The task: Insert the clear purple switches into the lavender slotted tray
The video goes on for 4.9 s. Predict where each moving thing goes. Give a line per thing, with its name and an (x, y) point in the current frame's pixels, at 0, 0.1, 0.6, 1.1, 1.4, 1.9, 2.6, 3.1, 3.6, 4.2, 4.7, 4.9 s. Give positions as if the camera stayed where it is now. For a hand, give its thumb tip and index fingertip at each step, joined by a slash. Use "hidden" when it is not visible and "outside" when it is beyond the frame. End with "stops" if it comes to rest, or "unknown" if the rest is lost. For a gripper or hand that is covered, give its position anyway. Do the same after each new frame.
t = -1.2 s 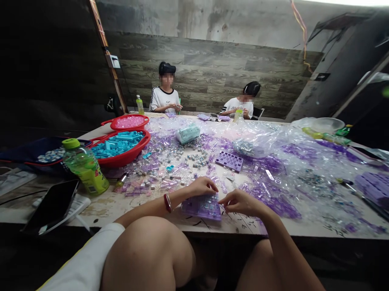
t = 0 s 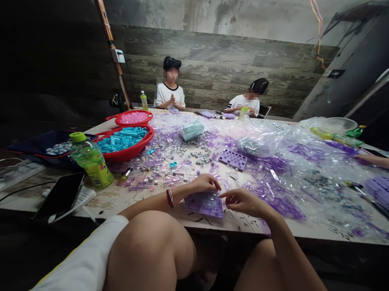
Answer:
right hand: (230, 206)/(219, 199) (228, 200)/(219, 195) (221, 189)/(219, 189) (226, 188)/(224, 188) (226, 187)/(224, 188) (226, 188)/(224, 188) (226, 188)/(223, 188) (226, 188)/(223, 188) (226, 188)/(223, 188) (226, 189)/(223, 188) (220, 189)/(218, 189) (222, 190)/(218, 189)

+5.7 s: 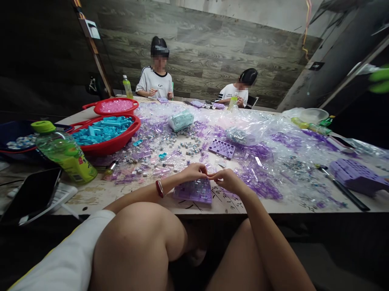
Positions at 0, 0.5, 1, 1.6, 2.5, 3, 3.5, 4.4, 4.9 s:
left hand: (208, 177)/(207, 176) (206, 177)/(205, 178) (207, 177)/(205, 177) (206, 178)/(203, 178) (206, 175)/(203, 175) (204, 169)/(204, 171) (205, 169)/(200, 175) (205, 166)/(200, 173) (209, 176)/(203, 178)
right hand: (217, 181)/(206, 180) (218, 184)/(207, 179) (216, 183)/(209, 180) (209, 184)/(206, 180) (204, 171)/(208, 180) (203, 168)/(206, 179) unknown

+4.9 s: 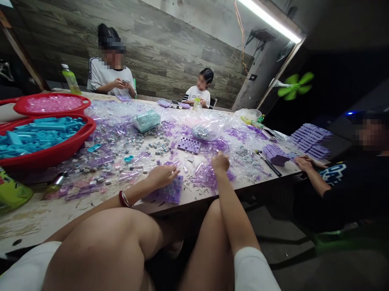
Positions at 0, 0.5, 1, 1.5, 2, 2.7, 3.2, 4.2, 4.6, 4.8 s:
left hand: (178, 171)/(173, 175) (178, 172)/(177, 176) (170, 168)/(173, 173) (175, 188)/(178, 178) (172, 187)/(176, 179) (173, 186)/(178, 179) (174, 185)/(179, 177) (184, 193)/(190, 175) (164, 154)/(168, 154) (166, 155)/(164, 154)
right hand: (213, 156)/(213, 155) (222, 160)/(221, 159) (223, 159)/(224, 157) (224, 160)/(225, 157) (224, 159)/(224, 157) (223, 159)/(223, 156) (223, 160)/(223, 157) (216, 150)/(215, 146) (211, 148)/(210, 147) (208, 148)/(208, 148)

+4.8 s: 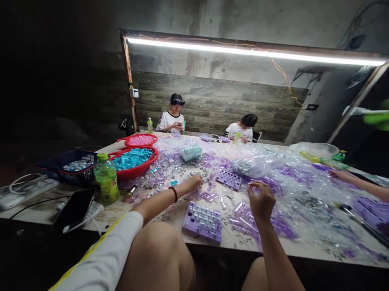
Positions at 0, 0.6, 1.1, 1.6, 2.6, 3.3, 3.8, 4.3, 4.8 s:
left hand: (204, 185)/(203, 184) (199, 200)/(198, 200) (190, 215)/(192, 216) (190, 213)/(190, 217) (192, 213)/(191, 216) (192, 211)/(192, 208) (189, 211)/(190, 209) (190, 213)/(188, 212) (190, 215)/(188, 214)
right hand: (250, 185)/(250, 185) (215, 206)/(215, 204) (209, 217)/(206, 217) (209, 217)/(206, 217) (211, 217)/(208, 217) (195, 211)/(192, 210) (195, 213)/(191, 210) (194, 213)/(190, 215) (194, 214)/(190, 217)

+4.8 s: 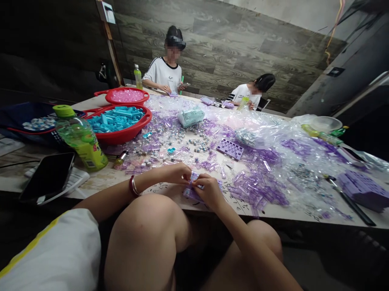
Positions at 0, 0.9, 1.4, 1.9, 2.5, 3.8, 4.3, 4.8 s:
right hand: (194, 184)/(190, 187) (191, 182)/(188, 183) (187, 185)/(186, 174) (186, 187)/(188, 172) (190, 185)/(189, 169) (194, 187)/(191, 170) (188, 186)/(187, 169) (188, 186)/(187, 169)

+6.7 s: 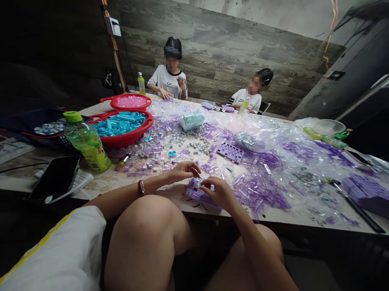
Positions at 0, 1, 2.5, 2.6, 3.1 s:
right hand: (200, 187)/(199, 186) (198, 187)/(195, 189) (198, 188)/(196, 189) (197, 187)/(196, 190) (222, 172)/(218, 169)

